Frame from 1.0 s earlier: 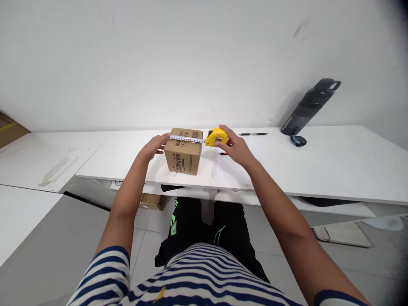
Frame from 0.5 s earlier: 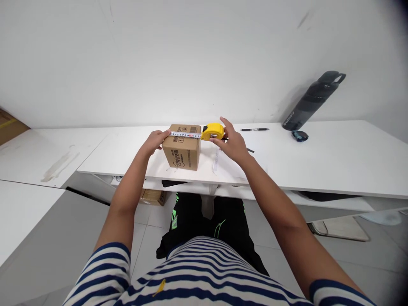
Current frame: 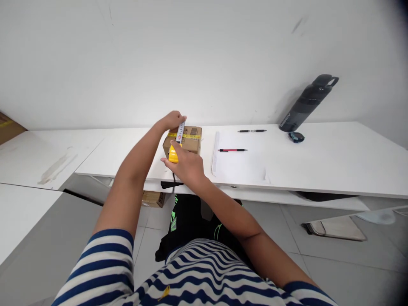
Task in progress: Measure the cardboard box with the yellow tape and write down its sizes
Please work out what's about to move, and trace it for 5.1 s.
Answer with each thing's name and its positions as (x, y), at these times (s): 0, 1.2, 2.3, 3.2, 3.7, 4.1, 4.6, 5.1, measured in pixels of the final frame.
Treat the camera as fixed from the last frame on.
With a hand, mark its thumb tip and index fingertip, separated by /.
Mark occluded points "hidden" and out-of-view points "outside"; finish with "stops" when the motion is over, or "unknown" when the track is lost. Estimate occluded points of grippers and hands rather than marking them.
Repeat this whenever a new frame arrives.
small cardboard box with yellow tape: (186, 143) (179, 158) (181, 151) stops
yellow tape measure: (174, 154) (191, 136) (212, 131) (209, 138) (216, 181) (213, 200) (211, 186) (211, 185)
red pen: (233, 150) (233, 150) (233, 150) (233, 150) (233, 150) (233, 148) (242, 161) (230, 162)
left hand: (186, 114)/(180, 119) (160, 139)/(166, 149) (152, 134)/(149, 141) (164, 147)/(158, 154) (211, 191)/(212, 174) (218, 206)/(210, 198) (214, 197)/(209, 185) (216, 196)/(207, 185)
right hand: (162, 158)/(169, 142) (192, 134)/(202, 124) (206, 136)/(209, 120) (205, 145)/(204, 132) (221, 194)/(231, 168) (239, 147)/(241, 143) (228, 149)/(222, 156) (215, 162)/(226, 168)

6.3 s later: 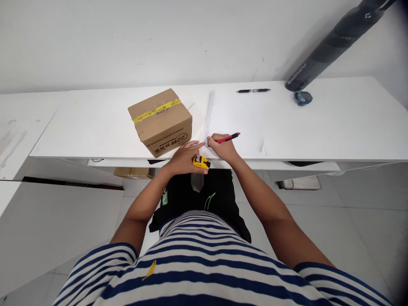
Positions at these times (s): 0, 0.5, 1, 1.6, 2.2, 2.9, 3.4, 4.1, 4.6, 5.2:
small cardboard box with yellow tape: (161, 122) (161, 122) (161, 122) (161, 122) (161, 122) (163, 125) (184, 135) (179, 136) stops
yellow tape measure: (201, 163) (202, 163) (202, 163) (202, 163) (199, 161) (223, 158) (232, 141) (241, 104) (224, 109) (190, 156)
red pen: (226, 139) (226, 138) (227, 139) (227, 140) (223, 121) (217, 106) stops
left hand: (208, 175)/(199, 165) (208, 175)/(199, 164) (208, 174)/(200, 163) (207, 174)/(199, 164) (206, 171)/(204, 145) (174, 144)/(166, 110) (188, 154)/(181, 131) (142, 115)/(135, 130) (160, 121)/(152, 137) (179, 92)/(173, 100)
right hand: (207, 138)/(217, 146) (209, 138)/(219, 145) (209, 138)/(219, 146) (209, 138)/(220, 147) (230, 127)/(233, 114) (232, 159)/(212, 158) (221, 153)/(240, 127) (233, 115)/(236, 83) (221, 120)/(219, 95) (180, 159)/(190, 138)

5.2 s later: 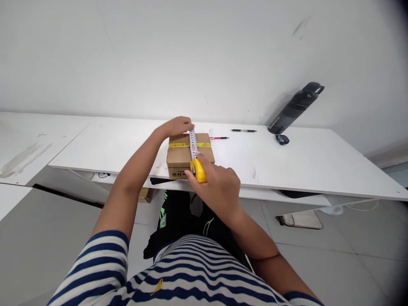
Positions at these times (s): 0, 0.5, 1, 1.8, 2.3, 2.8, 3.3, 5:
small cardboard box with yellow tape: (187, 155) (187, 155) (182, 154) (175, 154) (171, 146) stops
yellow tape measure: (198, 170) (196, 168) (224, 144) (197, 138) (206, 133) (204, 134) (219, 166) (208, 164)
red pen: (219, 138) (219, 138) (219, 138) (219, 138) (219, 138) (219, 138) (219, 138) (227, 135)
left hand: (191, 125)/(187, 130) (197, 134)/(191, 140) unknown
right hand: (191, 171)/(199, 157) (182, 167)/(194, 156) (226, 146)/(230, 133) (193, 150)/(203, 127) (203, 139)/(203, 119) (202, 141)/(199, 123) (213, 174)/(225, 162) (222, 133)/(222, 135)

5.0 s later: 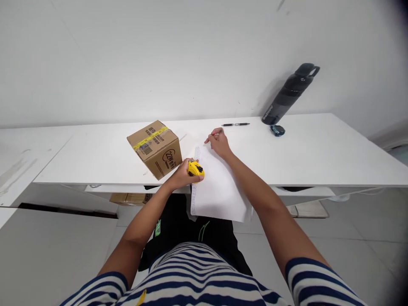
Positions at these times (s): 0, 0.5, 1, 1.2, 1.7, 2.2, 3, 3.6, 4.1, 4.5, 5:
yellow tape measure: (196, 169) (196, 170) (197, 170) (197, 170) (197, 170) (197, 170) (196, 171) (195, 171) (192, 172) (182, 175) (198, 163)
red pen: (214, 136) (216, 142) (215, 142) (215, 142) (217, 141) (217, 142) (215, 143) (216, 142) (212, 141) (210, 177) (210, 177)
white paper sheets: (217, 184) (217, 184) (217, 184) (217, 184) (217, 184) (217, 184) (217, 184) (217, 184) (218, 186) (207, 207) (207, 207)
left hand: (203, 179)/(197, 162) (202, 181)/(198, 163) (203, 181)/(198, 164) (203, 180)/(198, 164) (203, 181)/(198, 164) (203, 180)/(198, 164) (204, 180)/(196, 166) (203, 180)/(196, 165) (201, 181)/(190, 165) (175, 172)/(178, 161) (169, 167)/(154, 139)
right hand: (210, 133)/(211, 135) (204, 139)/(209, 147) (205, 141)/(209, 148) (206, 141)/(209, 147) (206, 141)/(210, 147) (207, 141)/(210, 147) (206, 141)/(207, 148) (208, 142)/(211, 148) (210, 139)/(207, 137) (201, 174)/(197, 157) (186, 172)/(202, 155)

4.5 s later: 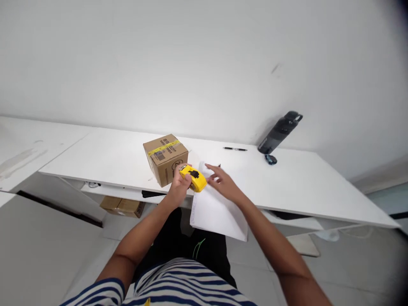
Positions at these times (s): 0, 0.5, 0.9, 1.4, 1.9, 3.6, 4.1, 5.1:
small cardboard box with yellow tape: (166, 159) (171, 159) (168, 166) (167, 165) (167, 165) (159, 169) (170, 177) (171, 174)
yellow tape measure: (194, 178) (210, 168) (207, 165) (213, 152) (200, 154) (197, 156) (154, 155) (176, 158)
left hand: (190, 173)/(190, 166) (180, 170)/(171, 145) (165, 159)/(163, 147) (144, 145)/(138, 155) (157, 156)/(146, 163) (144, 163)/(151, 160) (151, 166)/(148, 151) (157, 172)/(150, 161)
right hand: (207, 182)/(205, 167) (199, 174)/(214, 163) (196, 173)/(213, 157) (203, 164)/(214, 141) (194, 161)/(199, 142) (193, 157)/(203, 148) (154, 161)/(146, 144) (176, 164)/(167, 151)

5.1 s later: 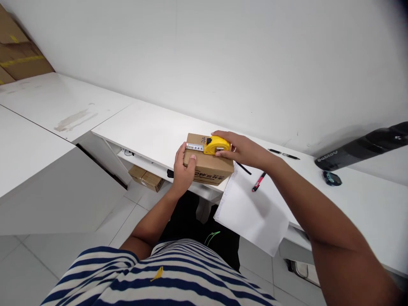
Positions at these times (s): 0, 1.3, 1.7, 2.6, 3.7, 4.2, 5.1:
small cardboard box with yellow tape: (208, 162) (210, 157) (210, 158) (209, 157) (209, 157) (209, 158) (223, 152)
yellow tape measure: (217, 145) (252, 151) (252, 151) (250, 150) (248, 147) (234, 146) hidden
right hand: (217, 152)/(209, 136) (251, 158)/(246, 143) (250, 159)/(246, 143) (249, 159)/(244, 143) (246, 156)/(245, 135) (232, 154)/(229, 133) (243, 215)/(233, 176)

